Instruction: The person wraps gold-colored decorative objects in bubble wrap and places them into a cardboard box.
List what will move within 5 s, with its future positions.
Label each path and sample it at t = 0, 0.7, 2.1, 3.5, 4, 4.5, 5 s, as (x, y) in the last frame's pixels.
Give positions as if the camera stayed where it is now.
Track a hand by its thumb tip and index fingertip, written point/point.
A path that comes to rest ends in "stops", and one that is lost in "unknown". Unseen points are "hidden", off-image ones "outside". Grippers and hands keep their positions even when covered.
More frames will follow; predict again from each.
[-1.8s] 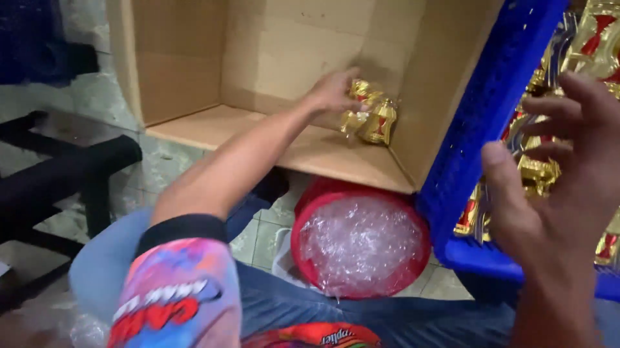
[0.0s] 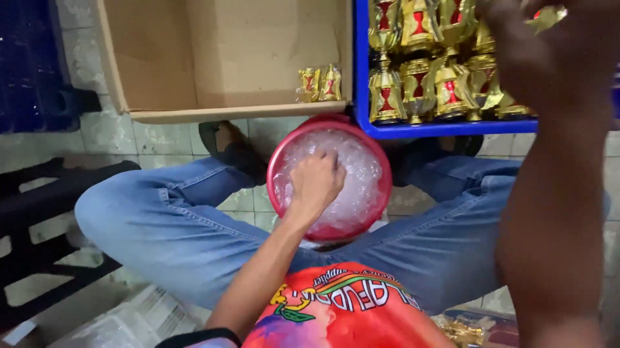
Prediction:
clear plastic bag: hidden (304, 86) (334, 66) (360, 46) (310, 57) (362, 131) (301, 67)
left hand: (340, 166)/(333, 163) (248, 91)/(257, 100) (262, 59)/(274, 67) (305, 78)/(293, 65) (308, 90)/(297, 93) (370, 166)/(357, 68) (331, 117)/(268, 0)

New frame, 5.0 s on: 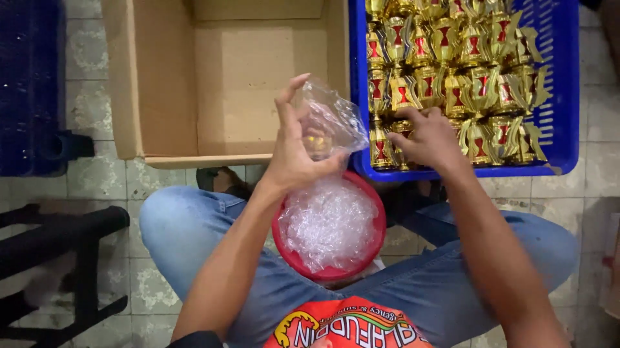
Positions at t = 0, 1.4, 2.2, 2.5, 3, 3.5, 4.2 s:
clear plastic bag: (329, 121) (352, 158) (347, 134) (353, 138) (338, 141) (336, 145) (346, 148)
gold trophy cup with red emblem: (403, 145) (403, 188) (428, 169) (409, 119) (382, 134) (382, 146) (384, 143)
left hand: (351, 159)/(307, 75) (353, 213)/(354, 124) (333, 146)/(329, 100) (340, 137)/(335, 106) (350, 144)/(327, 105) (354, 145)/(334, 113) (370, 162)/(358, 119)
right hand: (387, 136)/(401, 118) (406, 184)/(380, 158) (441, 153)/(411, 108) (425, 124)/(441, 83) (398, 152)/(400, 99) (412, 165)/(408, 117) (393, 160)/(402, 112)

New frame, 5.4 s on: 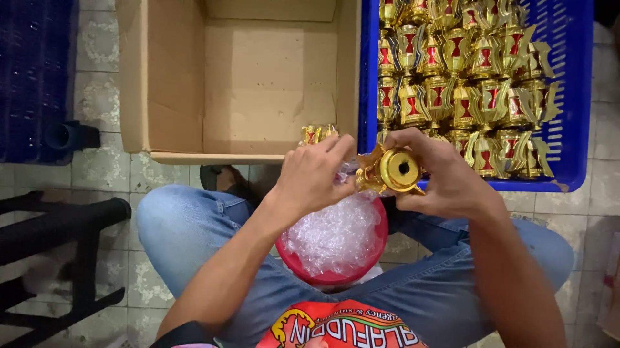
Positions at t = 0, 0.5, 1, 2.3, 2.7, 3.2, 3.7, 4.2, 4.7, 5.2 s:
clear plastic bag: (349, 172) (354, 164) (346, 149) (363, 180) (374, 201) (359, 195) (374, 160) (371, 137) (372, 156) (359, 160)
gold trophy cup with red emblem: (389, 170) (387, 159) (381, 150) (357, 165) (373, 165) (369, 164) (372, 160) (358, 159) (350, 187) (316, 191)
left hand: (352, 179)/(348, 160) (352, 172)/(340, 173) (360, 149)/(355, 157) (361, 151)/(369, 126) (354, 143)/(358, 129) (344, 121)/(343, 124) (349, 135)/(355, 132) (371, 184)/(365, 130) (355, 204)/(374, 144) (322, 195)/(366, 166)
right hand: (398, 193)/(382, 146) (387, 186)/(378, 131) (378, 176)/(381, 126) (387, 153)/(392, 143) (404, 131)/(391, 127) (401, 123)/(386, 121) (421, 145)/(411, 148) (379, 142)/(385, 137) (387, 152)/(416, 159) (417, 141)/(431, 129)

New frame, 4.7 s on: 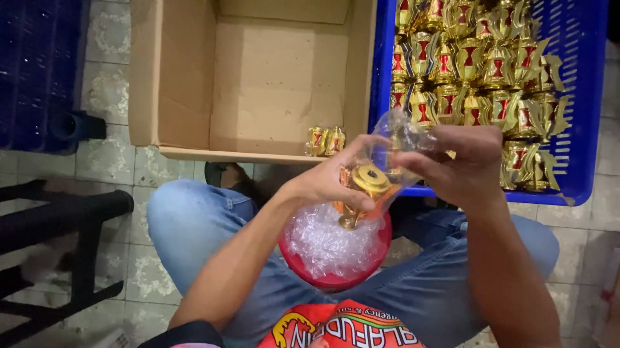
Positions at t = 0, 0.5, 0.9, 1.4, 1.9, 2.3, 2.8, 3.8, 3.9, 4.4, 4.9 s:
clear plastic bag: (387, 159) (377, 163) (389, 195) (384, 176) (385, 75) (383, 81) (378, 80) (373, 125) (374, 130) (360, 153) (365, 142)
gold trophy cup with red emblem: (364, 189) (332, 192) (338, 201) (337, 185) (360, 103) (380, 108) (397, 111) (391, 149) (387, 154) (372, 172) (359, 177)
left hand: (370, 207)/(389, 148) (339, 196)/(382, 169) (361, 222)/(374, 168) (356, 215)/(358, 165) (375, 131)/(367, 85) (391, 131)/(348, 48) (335, 87)/(322, 83) (354, 112)/(338, 115) (356, 115)/(333, 128) (352, 127)/(343, 139) (370, 132)/(352, 140)
right hand: (404, 156)/(432, 165) (434, 147)/(448, 136) (409, 175)/(389, 147) (437, 127)/(445, 103) (418, 128)/(427, 94) (380, 130)/(391, 101) (387, 140)/(416, 95) (374, 158)/(370, 138) (375, 162)/(366, 141) (361, 181)/(344, 156) (354, 186)/(365, 171)

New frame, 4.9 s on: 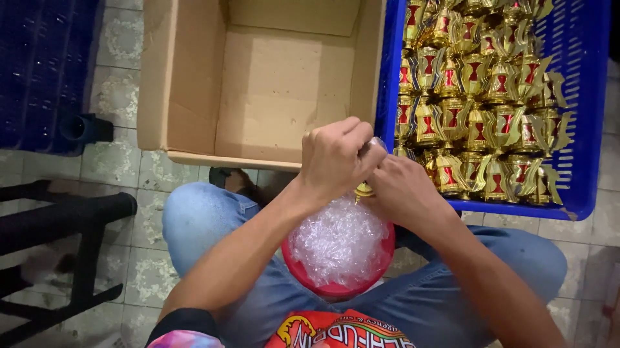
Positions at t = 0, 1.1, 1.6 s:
clear plastic bag: (372, 153) (422, 147) (426, 150)
gold trophy cup with red emblem: (366, 187) (386, 171) (392, 170)
left hand: (379, 144)/(361, 151) (373, 191)/(387, 141) (389, 191)/(392, 135)
right hand: (359, 195)/(371, 181) (393, 192)/(418, 140) (396, 191)/(399, 144)

